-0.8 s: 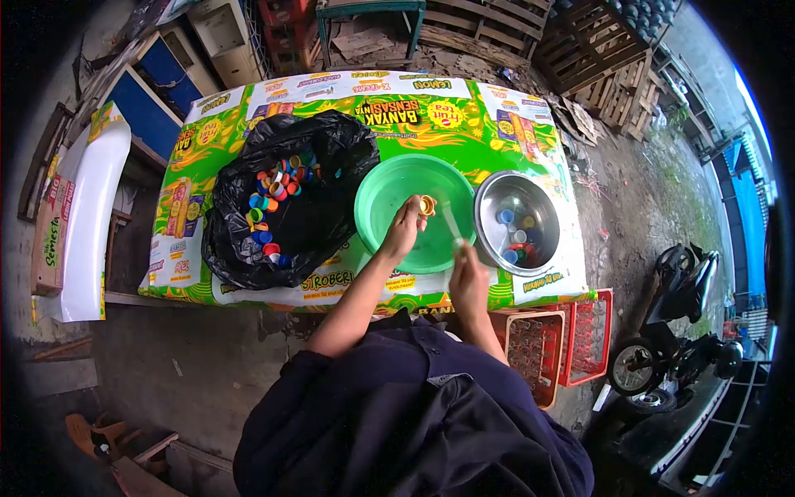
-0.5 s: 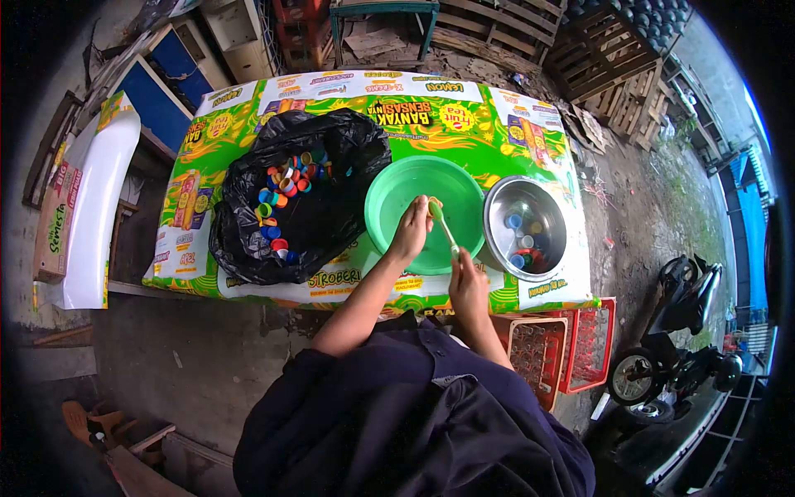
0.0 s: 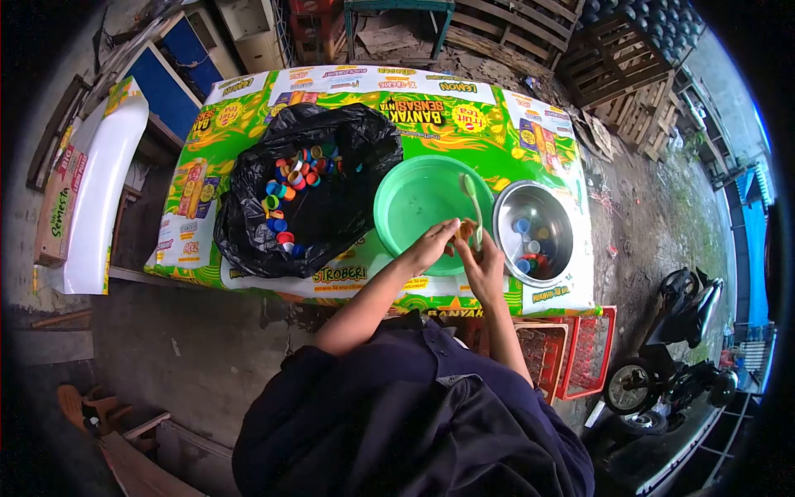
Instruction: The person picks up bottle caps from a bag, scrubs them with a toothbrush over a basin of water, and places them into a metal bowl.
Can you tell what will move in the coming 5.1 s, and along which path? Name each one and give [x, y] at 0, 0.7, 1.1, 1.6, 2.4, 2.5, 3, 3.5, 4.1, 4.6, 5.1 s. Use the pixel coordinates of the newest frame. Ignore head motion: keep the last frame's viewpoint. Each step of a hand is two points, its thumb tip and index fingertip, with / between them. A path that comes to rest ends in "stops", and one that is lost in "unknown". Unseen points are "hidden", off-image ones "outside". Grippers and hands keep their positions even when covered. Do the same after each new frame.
green and white toothbrush: [478, 211] [542, 227] [535, 228] [535, 233] [543, 246] [542, 244] [535, 242] [462, 243] [471, 235] [461, 236] [483, 216]
yellow bottle cap: [467, 229] [523, 243] stops
orange-red bottle cap: hidden hidden [303, 175] [377, 185] [432, 224] [434, 226] [463, 203] [452, 215] [445, 214] [447, 212] [440, 204]
left hand: [450, 218]/[468, 226] [309, 178]/[304, 169] [308, 177]/[305, 173] [375, 183]/[378, 179] [427, 229]/[434, 220] [432, 229]/[438, 219] [461, 216]/[463, 198] [457, 227]/[451, 185] [449, 225]/[435, 174] [453, 228]/[439, 178] [446, 211]/[436, 181]
right hand: [461, 242]/[468, 231] [520, 255]/[545, 237] [515, 258]/[536, 240] [514, 257]/[531, 248] [516, 272]/[534, 259] [515, 269]/[533, 257] [508, 268]/[527, 255] [470, 275]/[474, 253] [475, 263]/[479, 242] [468, 266]/[474, 241] [479, 242]/[480, 232]

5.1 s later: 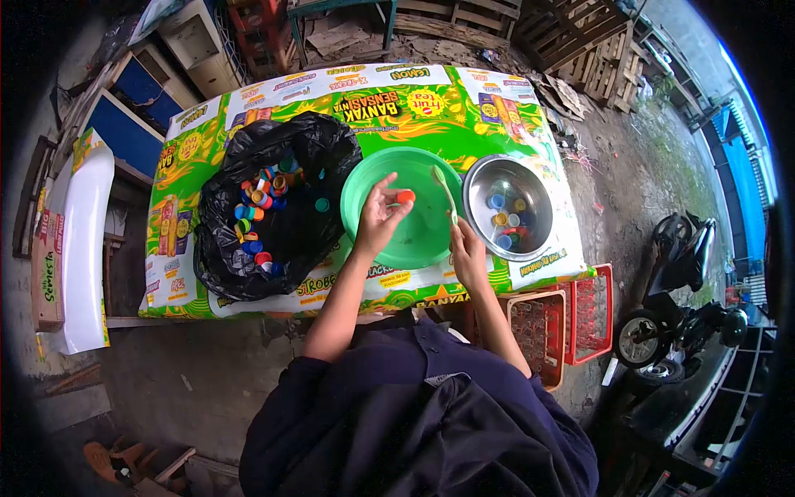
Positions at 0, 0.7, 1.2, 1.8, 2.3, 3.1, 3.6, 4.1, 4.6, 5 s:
green and white toothbrush: [451, 200] [427, 215] [447, 209] [522, 189] [520, 207] [525, 221] [522, 225] [485, 222] [455, 223] [444, 228]
orange-red bottle cap: [405, 196] [410, 191] [419, 208] [509, 211] [512, 231] stops
teal bottle cap: [322, 205] [322, 205] [322, 205] [323, 206] [324, 206] [396, 212] [410, 215] [416, 206] [419, 211] [422, 214]
left hand: [410, 203]/[396, 174] [399, 194]/[416, 189] [413, 203]/[429, 206] [328, 189]/[326, 178] [324, 212]/[319, 190] [398, 221]/[402, 204] [405, 223]/[411, 210] [417, 218]/[403, 176] [424, 221]/[397, 181] [424, 224]/[400, 183]
right hand: [451, 228]/[451, 217] [442, 245]/[443, 222] [456, 237]/[457, 216] [506, 220]/[526, 204] [504, 239]/[523, 219] [509, 252]/[523, 235] [503, 254]/[518, 238] [483, 252]/[491, 231] [455, 263]/[459, 228] [452, 268]/[451, 234]

